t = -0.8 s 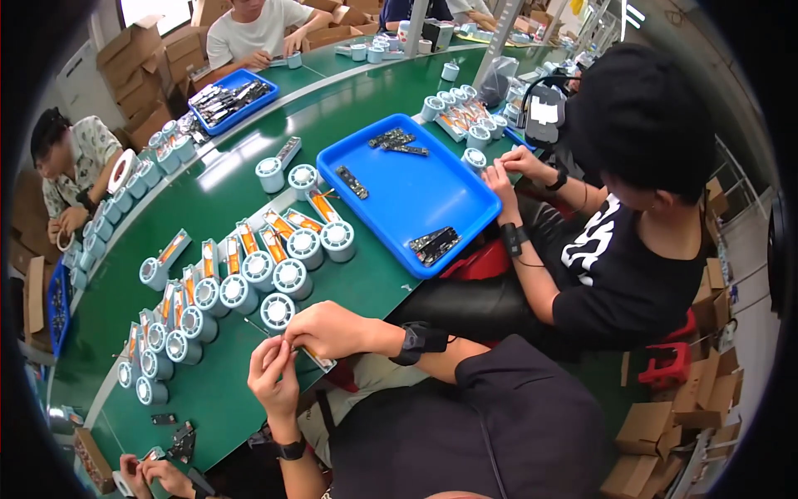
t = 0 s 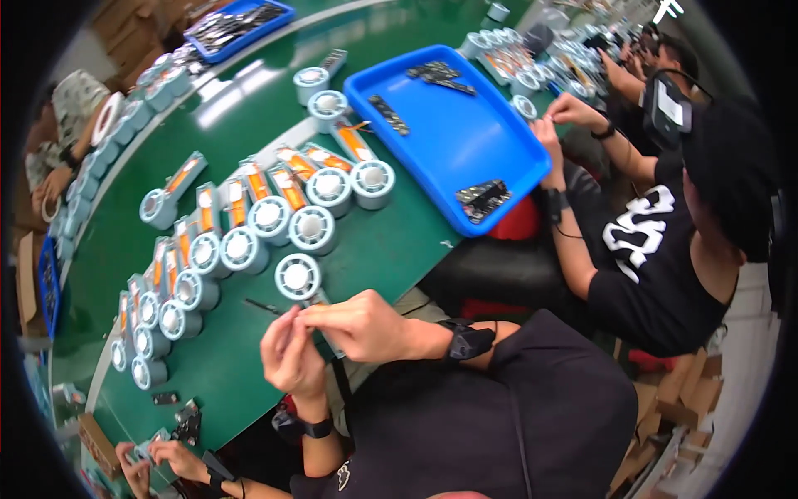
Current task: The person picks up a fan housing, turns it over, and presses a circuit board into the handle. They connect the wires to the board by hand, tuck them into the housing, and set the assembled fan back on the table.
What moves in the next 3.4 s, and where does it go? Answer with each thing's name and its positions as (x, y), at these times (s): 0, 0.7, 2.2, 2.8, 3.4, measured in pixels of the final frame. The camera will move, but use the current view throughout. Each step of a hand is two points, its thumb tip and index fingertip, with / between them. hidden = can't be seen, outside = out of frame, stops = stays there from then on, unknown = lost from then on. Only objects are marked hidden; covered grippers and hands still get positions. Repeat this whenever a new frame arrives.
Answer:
light blue fan housing with orange battery: (309, 296) (309, 296) (335, 299) stops
small black circuit board: hidden hidden (337, 292) (332, 276) (349, 274)
left hand: (306, 323)/(305, 316) (309, 323)/(300, 312) (318, 290)/(325, 271) (315, 293)/(315, 286) (333, 295)/(325, 284)
right hand: (328, 324)/(309, 314) (333, 312)/(310, 308) (341, 308)/(350, 299) (338, 288)/(349, 271) (349, 288)/(344, 273)

